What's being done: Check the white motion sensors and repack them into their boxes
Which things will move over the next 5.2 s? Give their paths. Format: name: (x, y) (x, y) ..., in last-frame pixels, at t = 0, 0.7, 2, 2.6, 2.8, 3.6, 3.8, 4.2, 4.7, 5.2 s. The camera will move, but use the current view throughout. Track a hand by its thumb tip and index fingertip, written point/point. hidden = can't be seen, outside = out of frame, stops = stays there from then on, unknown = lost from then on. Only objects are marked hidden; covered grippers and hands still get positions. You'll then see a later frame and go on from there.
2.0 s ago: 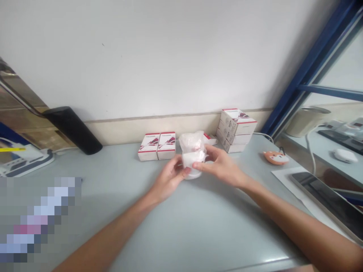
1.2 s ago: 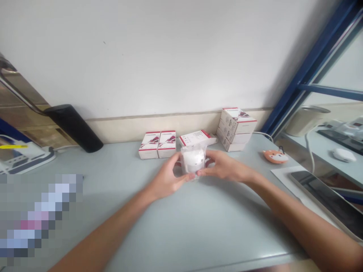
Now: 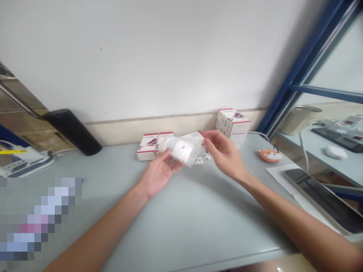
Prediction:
white motion sensor in clear bag: (183, 150) (190, 158) (174, 172) (178, 156) (177, 169) (217, 126) (217, 126) (200, 141) (200, 143) (195, 142)
red and white detector box: (196, 138) (196, 138) (196, 138) (196, 138) (196, 138) (196, 140) (193, 138) (181, 162) (185, 166) (183, 166)
left hand: (172, 149)/(176, 144) (189, 171)/(184, 150) (171, 157)/(186, 153) (170, 145)/(185, 154) unknown
right hand: (203, 142)/(201, 138) (200, 148)/(196, 148) (194, 154)/(195, 150) (197, 161)/(195, 151) (184, 181)/(182, 157) (211, 140)/(225, 111) (211, 140)/(224, 112) (198, 157)/(204, 131) (202, 160)/(201, 129) (201, 151)/(199, 132)

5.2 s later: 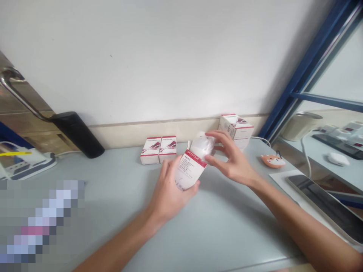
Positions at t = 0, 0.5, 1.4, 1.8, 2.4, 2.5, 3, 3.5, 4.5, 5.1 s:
red and white detector box: (189, 170) (183, 165) (187, 180) (187, 180) (188, 180) (188, 180) (190, 176) (186, 183) (191, 178) (188, 179)
white plastic mounting bracket: hidden hidden hidden hidden (205, 160) (212, 140) (192, 172) (187, 172) (191, 168) (186, 165)
small white swivel joint: (210, 161) (210, 161) (210, 161) (210, 161) (210, 161) (210, 161) hidden hidden (210, 158) (194, 164)
left hand: (195, 182)/(185, 156) (191, 176)/(177, 153) (184, 178)/(181, 172) (177, 169)/(182, 164) (179, 172)/(172, 166) (180, 173)/(172, 167) (193, 191)/(180, 177) (183, 180)/(188, 167) (186, 178)/(190, 171) (184, 175)/(183, 166)
right hand: (207, 155)/(205, 136) (200, 169)/(195, 146) (198, 166)/(210, 129) (197, 168)/(193, 152) (204, 160)/(202, 159) (209, 153)/(210, 147) (199, 179)/(193, 172) (195, 179)/(187, 171) (215, 161)/(212, 158) (200, 171)/(197, 171)

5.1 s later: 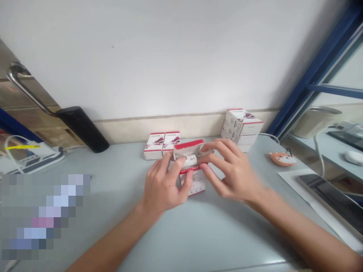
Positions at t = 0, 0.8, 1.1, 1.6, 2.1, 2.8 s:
small white swivel joint: (199, 159) (186, 159) (186, 158) hidden hidden hidden
left hand: (187, 171)/(187, 161) (182, 167)/(184, 147) (178, 164)/(184, 147) (180, 159)/(188, 145) (181, 158)/(178, 137) (183, 168)/(190, 161)
right hand: (205, 167)/(201, 167) (205, 165)/(204, 149) (206, 163)/(204, 150) (201, 165)/(200, 141) (202, 167)/(203, 160) (203, 168)/(203, 168)

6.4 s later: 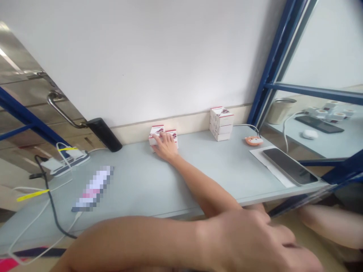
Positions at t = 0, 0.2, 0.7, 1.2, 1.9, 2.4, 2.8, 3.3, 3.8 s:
red and white detector box: (222, 115) (222, 115) (222, 115) (222, 115) (219, 114) (221, 108) (179, 140) (184, 150) (187, 152)
left hand: (298, 271)/outside (268, 257)/(262, 246) (194, 180)/(194, 178) (182, 164)/(182, 164) (169, 150)/(176, 148) (166, 146)/(173, 141) (173, 143)/(179, 136) (186, 155)/(179, 136) (189, 159)/(182, 139)
right hand: (154, 145)/(153, 135) (154, 145)/(153, 135) (155, 145)/(153, 138) (161, 149)/(162, 144) (215, 121)/(227, 107) (217, 120)/(226, 113) (187, 151)/(195, 139) (184, 161)/(182, 135) (184, 163)/(183, 136)

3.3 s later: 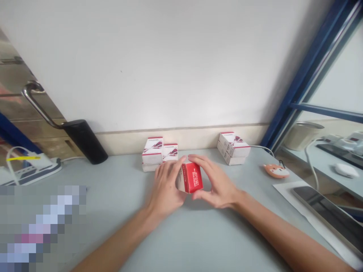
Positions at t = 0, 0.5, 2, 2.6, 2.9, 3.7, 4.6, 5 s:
red and white detector box: (189, 176) (193, 180) (186, 174) (182, 173) (185, 171) (211, 161) (202, 159) (202, 159)
white motion sensor with antenna: hidden hidden hidden hidden (197, 164) (238, 136) (194, 172) (195, 165)
clear plastic bag: hidden hidden hidden hidden (198, 164) (241, 137) (197, 167) (198, 162)
left hand: (191, 184)/(186, 158) (196, 194)/(191, 165) (183, 179)/(191, 161) (182, 179)/(190, 161) (184, 183)/(189, 160) (206, 171)/(213, 156) (183, 168)/(193, 169) (184, 171)/(188, 166)
right hand: (190, 199)/(190, 159) (190, 205)/(193, 161) (211, 175)/(206, 178) (196, 176)/(193, 178) (204, 166)/(201, 168) (257, 133)/(257, 139) (211, 152)/(209, 158) (214, 148)/(212, 154)

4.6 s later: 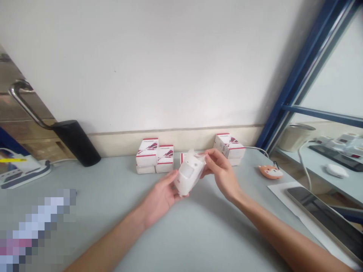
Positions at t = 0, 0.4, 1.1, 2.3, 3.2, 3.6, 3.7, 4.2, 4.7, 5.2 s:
white motion sensor with antenna: (189, 174) (190, 166) (189, 167) (179, 180) (185, 184) (186, 187) (186, 188) (184, 190) stops
left hand: (177, 170)/(188, 171) (178, 173)/(183, 168) (176, 171)/(182, 167) (176, 181)/(183, 174) (177, 182)/(183, 165) (177, 180)/(186, 168) (177, 182)/(187, 170) (175, 182)/(188, 173) stops

